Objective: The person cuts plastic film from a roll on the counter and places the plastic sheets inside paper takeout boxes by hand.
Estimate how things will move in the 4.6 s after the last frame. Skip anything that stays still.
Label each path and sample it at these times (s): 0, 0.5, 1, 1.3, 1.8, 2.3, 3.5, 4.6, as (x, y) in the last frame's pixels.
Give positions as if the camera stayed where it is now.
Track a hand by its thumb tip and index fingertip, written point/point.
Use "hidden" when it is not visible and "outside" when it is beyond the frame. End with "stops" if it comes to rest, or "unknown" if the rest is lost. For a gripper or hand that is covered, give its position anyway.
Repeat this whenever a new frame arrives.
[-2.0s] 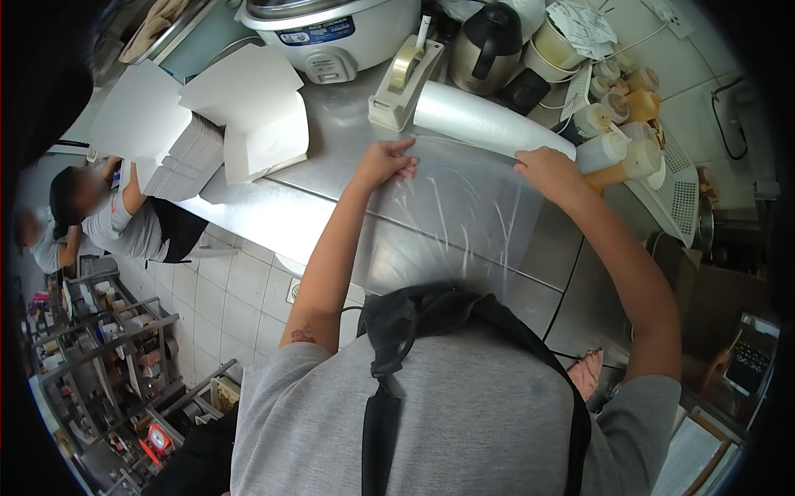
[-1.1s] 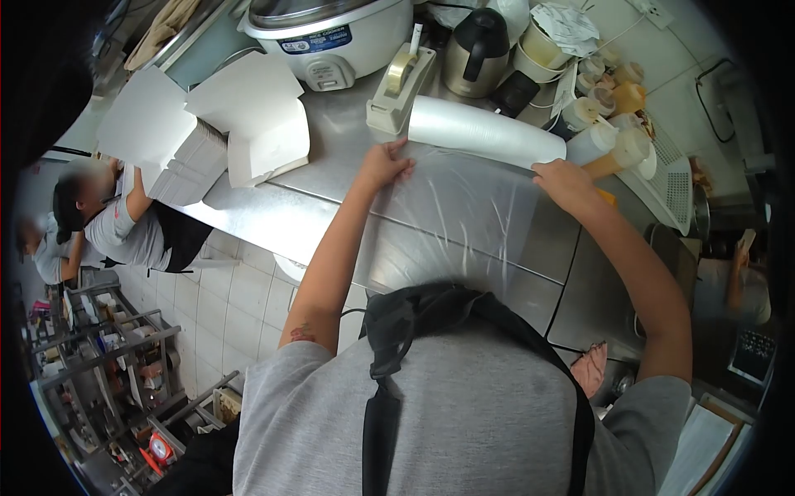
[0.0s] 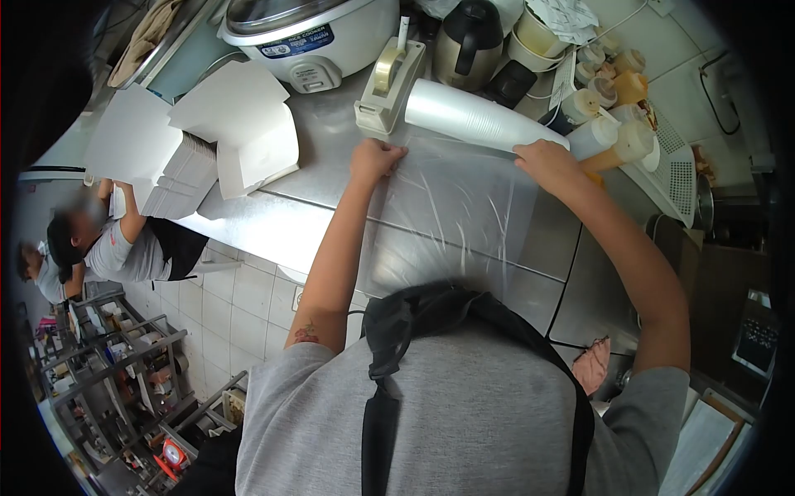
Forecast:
clear plastic sheet: (450, 213) (449, 213) (450, 218) (448, 221) (451, 220) (458, 229) (465, 225) (463, 250)
long knife with yellow handle: (497, 149) (520, 159) (565, 184) (593, 211) (618, 250) (602, 260) hidden (592, 185)
left hand: (404, 151)/(396, 159) (406, 151)/(396, 157) (406, 151)/(396, 157) (406, 153)/(397, 158) (410, 142)/(407, 146) (445, 183)/(446, 178) (467, 167)/(430, 137) (542, 263)/(545, 264)
right hand: (521, 164)/(526, 161) (544, 175)/(547, 170) (588, 205)/(591, 200) (612, 232)/(615, 228) (624, 280)/(631, 278) (600, 280)/(609, 275) (506, 149)/(492, 96) (506, 144)/(498, 89)

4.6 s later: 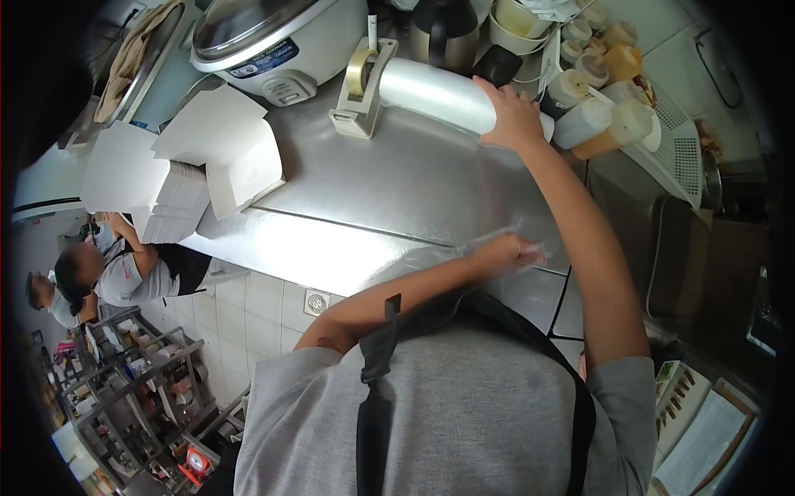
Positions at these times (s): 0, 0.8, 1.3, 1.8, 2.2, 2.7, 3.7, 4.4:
clear plastic sheet: (453, 252) (400, 298) (254, 348) (217, 313) (183, 276) (235, 326) (150, 357) (114, 364)
roll of plastic film: (462, 100) (445, 112) (445, 112) (445, 112) (445, 112) (445, 112) hidden hidden
left hand: (536, 261)/(541, 261) (362, 312)/(369, 299) (238, 389)/(207, 373) (216, 355)/(178, 326) (168, 325)/(163, 302) (222, 341)/(224, 330) (150, 379)/(152, 372) (116, 377)/(117, 375)
right hand: (491, 137)/(477, 79) (436, 284)/(418, 276) (293, 313)/(294, 309) (207, 237)/(214, 230) (215, 225)/(221, 226) (268, 333)/(258, 319) (139, 332)/(146, 333) (111, 344)/(113, 344)

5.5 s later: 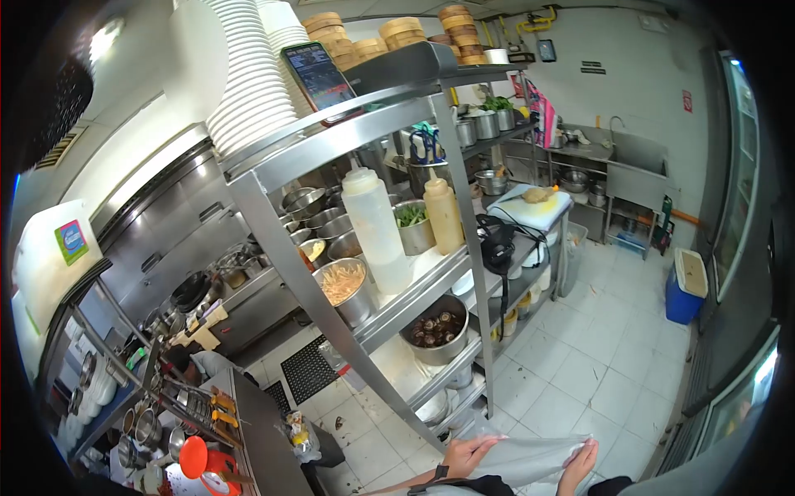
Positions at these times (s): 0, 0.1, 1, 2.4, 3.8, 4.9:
clear plastic sheet: (522, 456) (521, 464) hidden (525, 397) (509, 452) hidden
right hand: (592, 442)/(582, 445) (588, 458)/(582, 455) unknown

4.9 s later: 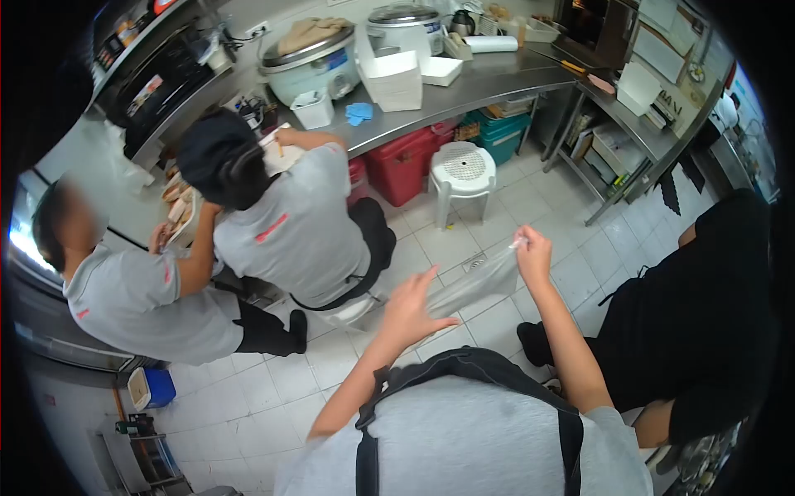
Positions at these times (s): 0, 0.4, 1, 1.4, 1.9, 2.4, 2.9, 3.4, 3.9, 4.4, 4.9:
clear plastic sheet: (472, 288) (517, 187) (518, 123) (535, 83) (473, 57) (457, 61) (456, 63) (456, 73) stops
left hand: (453, 315)/(439, 265) (500, 185)/(503, 187) (495, 83)/(498, 86) (496, 71)/(493, 72) (445, 53)/(445, 58) (426, 62)/(428, 67) (426, 63)/(426, 67) (424, 68)/(420, 71) (423, 72)/(421, 77) (426, 68)/(422, 73) (420, 74)/(417, 77)
right hand: (520, 242)/(518, 239) (592, 176)/(589, 169) (558, 133)/(555, 134) (553, 61)/(552, 63) (484, 27)/(483, 30) (454, 39)/(452, 46) (459, 49)/(460, 55) (445, 55)/(445, 60) (453, 56)/(453, 61) (440, 46)/(438, 42) (444, 49)/(442, 52)

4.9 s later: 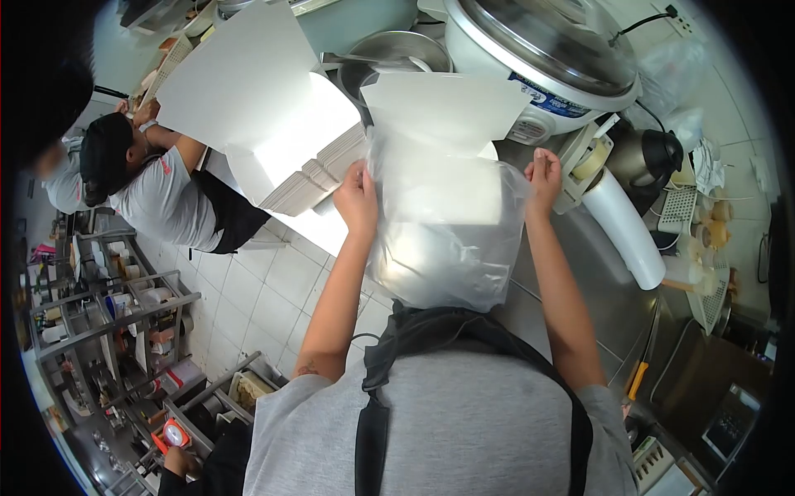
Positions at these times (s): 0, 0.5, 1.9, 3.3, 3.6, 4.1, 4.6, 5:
clear plastic sheet: (445, 229) (333, 214) (357, 207) (455, 191) (445, 201) (434, 230) (443, 239) (437, 240)
left hand: (371, 165)/(368, 161) (377, 179)/(363, 161) (370, 191)/(371, 179) (371, 170)/(380, 174) (372, 167)/(373, 164) (370, 168)/(366, 170) (443, 208)/(446, 171) (436, 207)/(438, 172)
right hand: (534, 153)/(533, 150) (399, 342)/(380, 277) (344, 294)/(318, 293) (523, 151)/(517, 155) (510, 159)/(501, 159) (508, 175)/(505, 177) (519, 179)/(522, 169) (449, 198)/(446, 170)

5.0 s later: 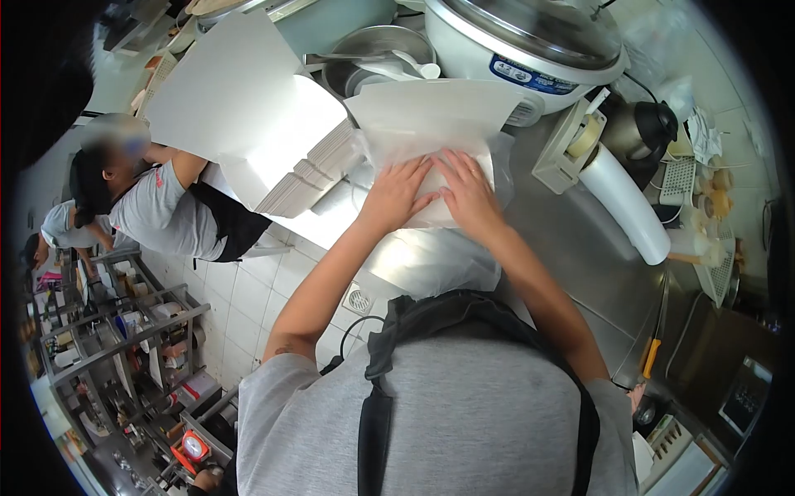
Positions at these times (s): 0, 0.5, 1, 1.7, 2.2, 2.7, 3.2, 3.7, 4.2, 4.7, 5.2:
clear plastic sheet: (435, 229) (432, 229) (430, 231) (459, 239) (456, 256) (452, 246) (442, 229) (443, 217) (451, 192) (450, 178) (459, 175)
white paper takeout box: (431, 155) (430, 153) (431, 153) (447, 175) (447, 175) (447, 175) (447, 175) (450, 153) (447, 146) (446, 147) (452, 142)
left hand: (431, 196)/(430, 161) (406, 174)/(420, 148) (409, 187)/(423, 165) (421, 215)/(430, 203) (426, 269)/(419, 240) (396, 204)/(394, 215) (382, 164)/(382, 167) (383, 152)/(384, 167) (380, 138)/(393, 137) (371, 136)/(388, 133) (423, 166)/(437, 141)
right hand: (444, 186)/(437, 159) (439, 187)/(443, 160) (440, 190)/(448, 156) (505, 199)/(505, 195) (514, 213)/(539, 175) (492, 219)/(489, 206) (511, 161)/(499, 163) (506, 188)/(502, 167) (509, 159)/(523, 124) (516, 137)/(511, 122) (491, 156)/(498, 125)

